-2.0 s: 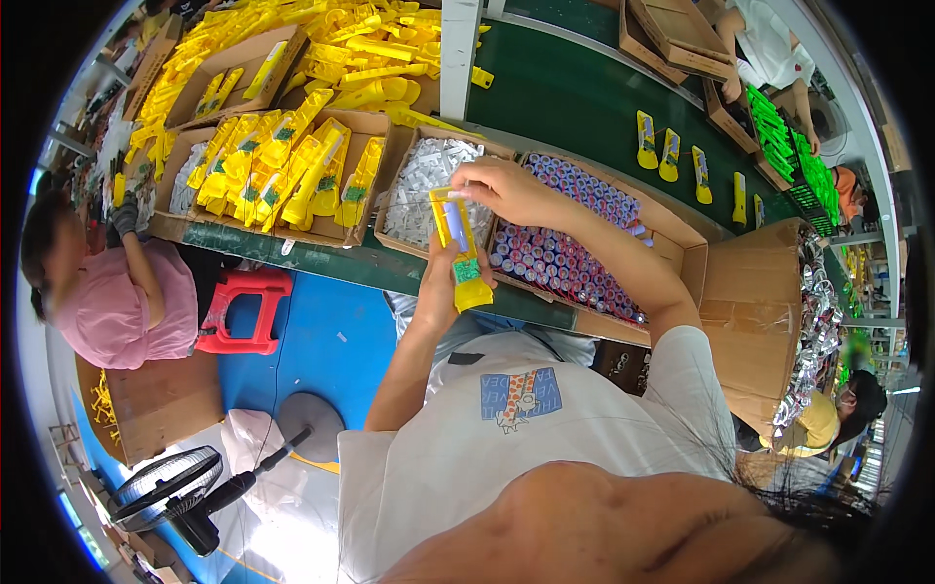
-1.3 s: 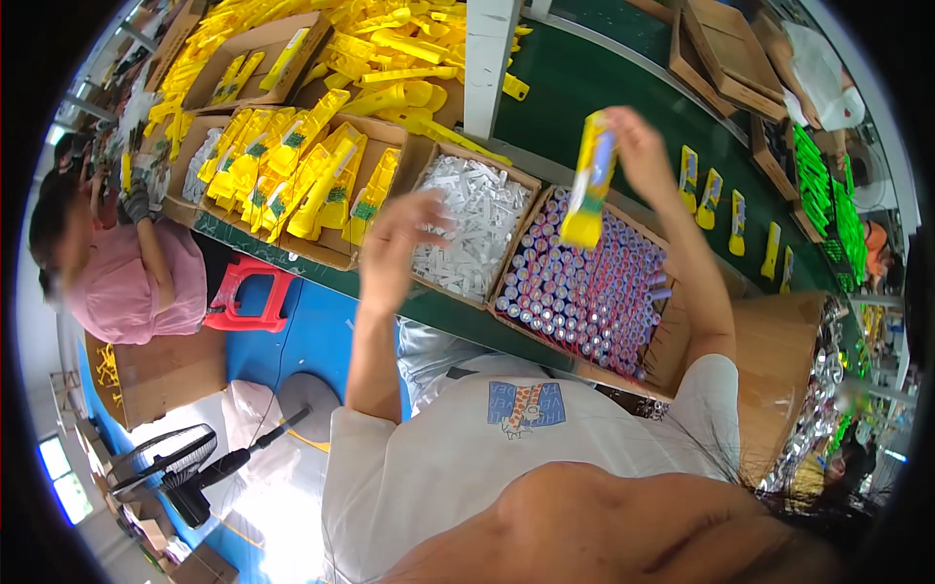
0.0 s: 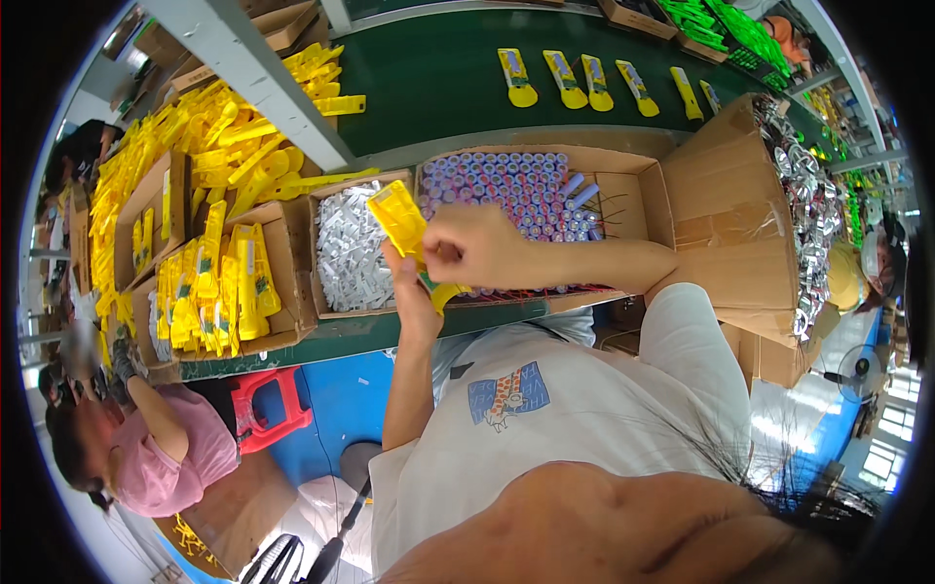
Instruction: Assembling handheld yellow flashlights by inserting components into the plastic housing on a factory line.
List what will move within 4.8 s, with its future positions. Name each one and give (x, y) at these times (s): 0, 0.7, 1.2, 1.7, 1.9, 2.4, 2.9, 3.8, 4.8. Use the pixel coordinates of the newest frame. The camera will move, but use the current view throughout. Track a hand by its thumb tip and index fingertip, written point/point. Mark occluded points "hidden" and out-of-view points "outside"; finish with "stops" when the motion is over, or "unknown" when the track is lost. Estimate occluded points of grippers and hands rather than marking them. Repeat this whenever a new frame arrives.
yellow flashlight housing: (409, 237) (459, 258) (440, 255) (387, 285) (391, 287) (403, 283) (398, 278) (509, 75) (509, 75)
yellow flashlight housing: hidden hidden hidden hidden hidden hidden hidden (215, 275) (414, 251)
purple battery: hidden (567, 166) (435, 243) (370, 279) (373, 279) (385, 271) (383, 266) hidden (507, 70)
left hand: (400, 251)/(396, 219) (479, 279)/(470, 246) (455, 274)/(436, 245) (397, 298)/(376, 281) (395, 302)/(380, 282) (389, 292)/(391, 276) (396, 286)/(393, 274) (236, 314)/(213, 308) (427, 282)/(411, 251)
right hand: (430, 264)/(437, 256) (576, 191)/(576, 174) (440, 275)/(462, 266) (384, 212)/(381, 209) (379, 219)/(375, 216) (362, 239)/(357, 228) (372, 239)/(376, 227) (442, 56)/(439, 50) (431, 267)/(444, 252)

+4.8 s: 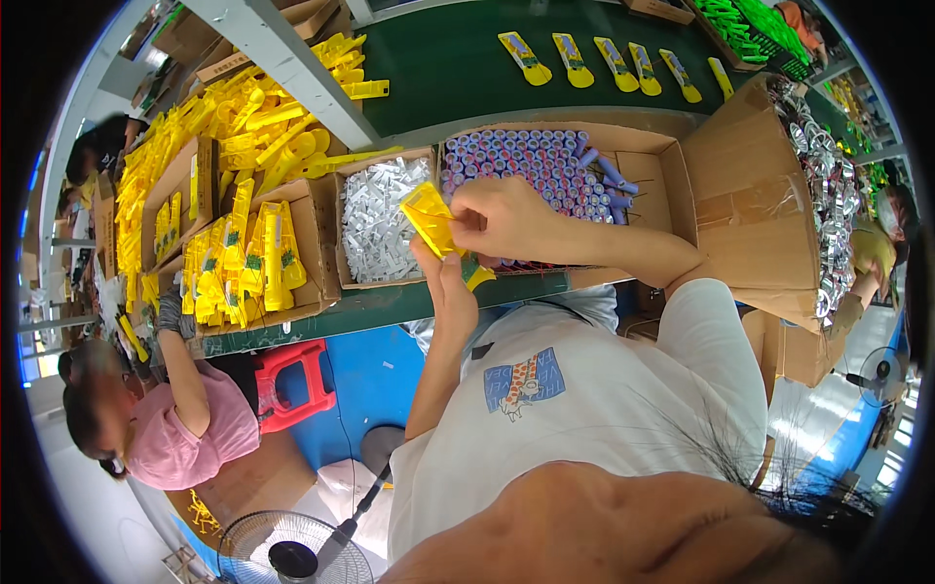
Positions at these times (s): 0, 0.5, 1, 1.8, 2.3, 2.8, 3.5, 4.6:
yellow flashlight housing: (441, 231) (459, 239) (492, 233) (408, 279) (394, 272) (418, 259) (513, 57) (513, 57)
yellow flashlight housing: hidden hidden hidden hidden hidden hidden (240, 216) (440, 216)
purple battery: hidden (578, 147) (497, 222) (394, 264) (378, 260) (410, 244) (508, 47) (508, 47)
left hand: (450, 251)/(435, 222) (482, 250)/(468, 217) (509, 252)/(498, 222) (413, 281)/(401, 264) (397, 273)/(386, 258) (420, 258)/(412, 243) (243, 241)/(226, 234) (443, 228)/(432, 198)
right hand: (454, 235)/(467, 220) (585, 169)/(587, 157) (499, 223)/(523, 237) (406, 210)/(407, 204) (415, 234)/(415, 228) (400, 215)/(398, 195) (483, 32)/(485, 28) (465, 244)/(472, 237)

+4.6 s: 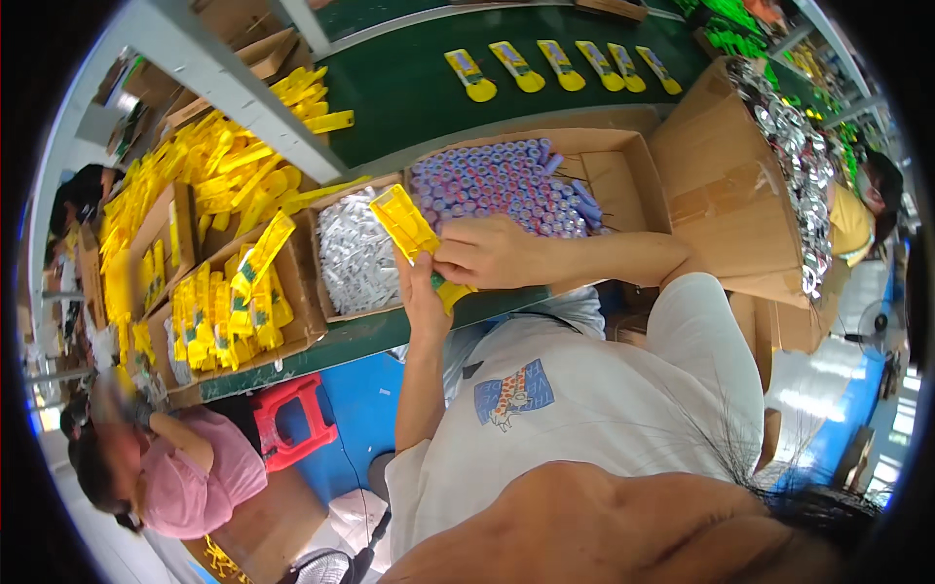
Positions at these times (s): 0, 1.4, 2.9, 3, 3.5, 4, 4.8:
yellow flashlight housing: (415, 239) (386, 291) (423, 267) (433, 219) (473, 78) stops
yellow flashlight housing: (262, 253) (262, 253) (262, 253) (262, 253) (287, 240) (388, 239) (430, 248)
purple battery: hidden (373, 278) (411, 250) (426, 194) (469, 68) stops
left hand: (419, 252)/(405, 222) (400, 293)/(379, 279) (415, 267)/(414, 246) (384, 261)/(373, 235) (308, 250)/(306, 239) (413, 255)/(386, 226) (445, 256)/(431, 227)
right hand: (441, 265)/(447, 258) (402, 217)/(396, 215) (377, 223)/(377, 221) (389, 154)/(387, 159) (383, 128)/(358, 106) (401, 253)/(400, 238) (538, 166)/(547, 162)

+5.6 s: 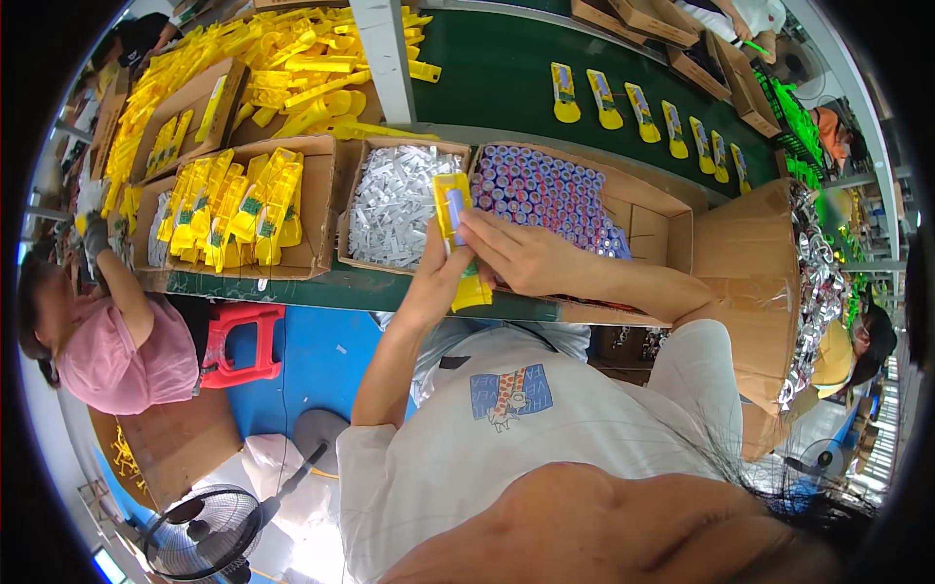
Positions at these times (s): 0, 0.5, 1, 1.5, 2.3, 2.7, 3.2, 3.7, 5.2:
yellow flashlight housing: (460, 238) (403, 251) (420, 247) (481, 122) (585, 91) stops
yellow flashlight housing: hidden hidden hidden hidden (260, 187) (288, 166) (554, 246) (591, 243) (532, 236)
purple battery: (457, 215) (394, 230) (413, 226) (488, 97) (582, 82) stops
left hand: (467, 246)/(464, 219) (415, 251)/(407, 227) (427, 246)/(423, 222) (361, 204)/(359, 183) (275, 224)/(261, 207) (299, 188)/(282, 182) (480, 254)/(464, 208) (563, 251)/(564, 228) (546, 265)/(536, 222)
right hand: (487, 256)/(466, 227) (421, 173)/(412, 170) (411, 187)/(417, 179) (484, 65)/(473, 63) (451, 197)/(444, 192) (457, 215)/(447, 208) (533, 236)/(535, 186) (596, 299)/(592, 292) (531, 224)/(549, 222)

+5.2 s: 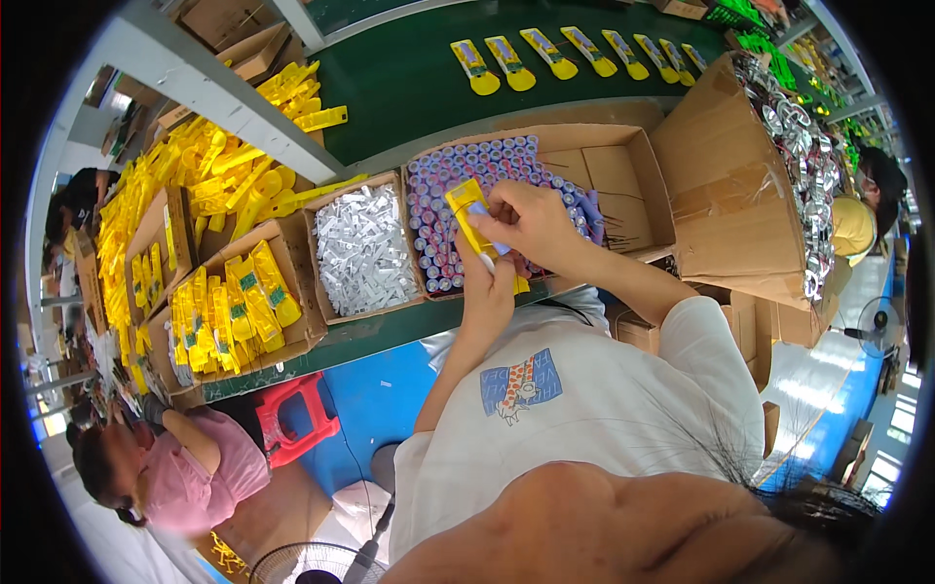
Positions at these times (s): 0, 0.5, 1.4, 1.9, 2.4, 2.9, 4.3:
yellow flashlight housing: (482, 234) (372, 295) (392, 268) (460, 53) (475, 79) stops
yellow flashlight housing: (273, 283) (273, 283) (273, 283) (268, 269) (298, 275) (380, 252) (474, 259)
purple battery: (486, 226) (352, 288) (376, 253) (457, 36) (470, 69) stops
left hand: (509, 254)/(483, 217) (402, 290)/(378, 273) (402, 261)/(405, 248) (283, 283)/(268, 280) (303, 276)/(295, 255) (411, 263)/(372, 240) (485, 269)/(476, 238)
right hand: (475, 225)/(493, 214) (385, 197)/(383, 193) (374, 222)/(389, 209) (451, 24)/(448, 25) (391, 266)/(355, 269) (406, 258)/(406, 239) (550, 163)/(554, 147)

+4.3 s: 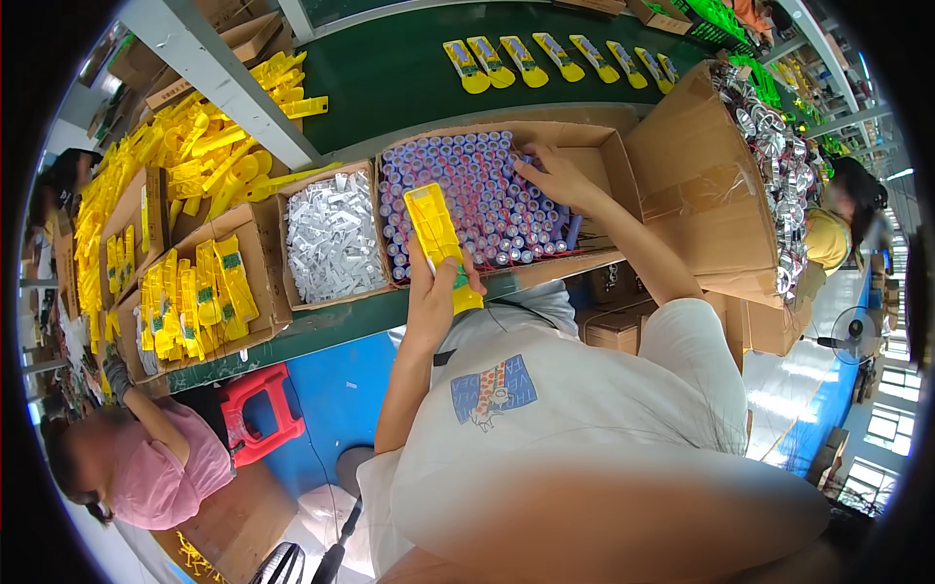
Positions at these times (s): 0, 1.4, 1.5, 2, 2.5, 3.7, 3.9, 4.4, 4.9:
yellow flashlight housing: (441, 245) (383, 257) (348, 279) (372, 270) (392, 265) (451, 70) stops
yellow flashlight housing: (235, 277) (235, 277) (235, 277) (235, 277) (235, 277) (421, 238) (412, 253) (418, 237) (435, 248)
purple battery: (527, 159) (378, 242) (338, 268) (367, 254) (389, 250) (447, 61) stops
small white strip: hidden hidden hidden (348, 219) (334, 238) hidden hidden hidden hidden
left hand: (452, 257)/(445, 227) (394, 267)/(374, 253) (363, 278)/(343, 268) (382, 277)/(359, 264) (398, 283)/(372, 258) (406, 255)/(388, 220) (418, 263)/(417, 232) (420, 252)/(407, 217) (450, 265)/(438, 233)
right hand: (522, 160)/(527, 145) (367, 230)/(370, 220) (341, 211)/(339, 206) (353, 227)/(341, 215) (337, 233)/(329, 217) (357, 174)/(363, 198) (402, 215)/(390, 217) (434, 247)/(439, 240) (562, 194)/(553, 186)

